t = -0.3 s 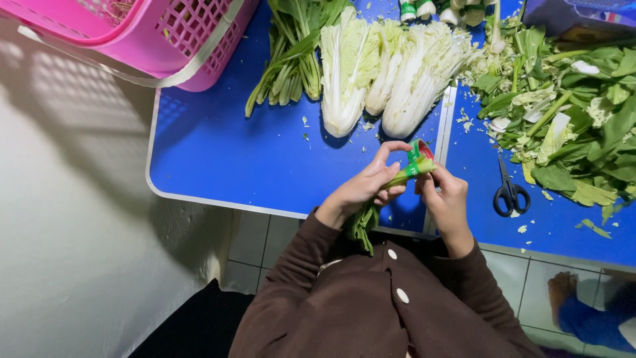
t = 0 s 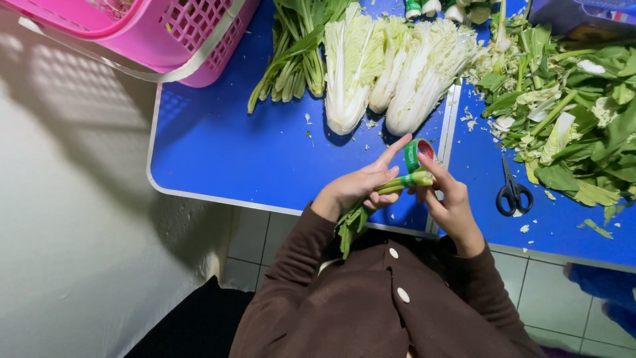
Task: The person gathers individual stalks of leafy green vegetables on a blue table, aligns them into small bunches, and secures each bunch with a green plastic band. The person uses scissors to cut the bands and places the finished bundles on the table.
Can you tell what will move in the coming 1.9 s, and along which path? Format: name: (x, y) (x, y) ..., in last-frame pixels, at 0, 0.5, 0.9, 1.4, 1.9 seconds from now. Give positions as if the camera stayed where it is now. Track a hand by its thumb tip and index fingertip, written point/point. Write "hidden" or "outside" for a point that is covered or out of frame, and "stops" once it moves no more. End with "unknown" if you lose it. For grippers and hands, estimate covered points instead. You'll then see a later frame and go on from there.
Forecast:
bunch of leafy green stalks: (374, 196) (375, 168) (379, 154) (370, 166) (366, 166)
roll of green tape with red core: (419, 154) (439, 150) (437, 168) (425, 175) (427, 169)
left hand: (399, 169)/(411, 139) (404, 174)/(397, 134) (424, 174)/(443, 150) (410, 155)/(408, 134) (399, 152)/(400, 138)
right hand: (423, 182)/(421, 153) (436, 167)/(440, 154) (447, 182)/(458, 165) (438, 184)/(426, 181) (426, 182)/(425, 200)

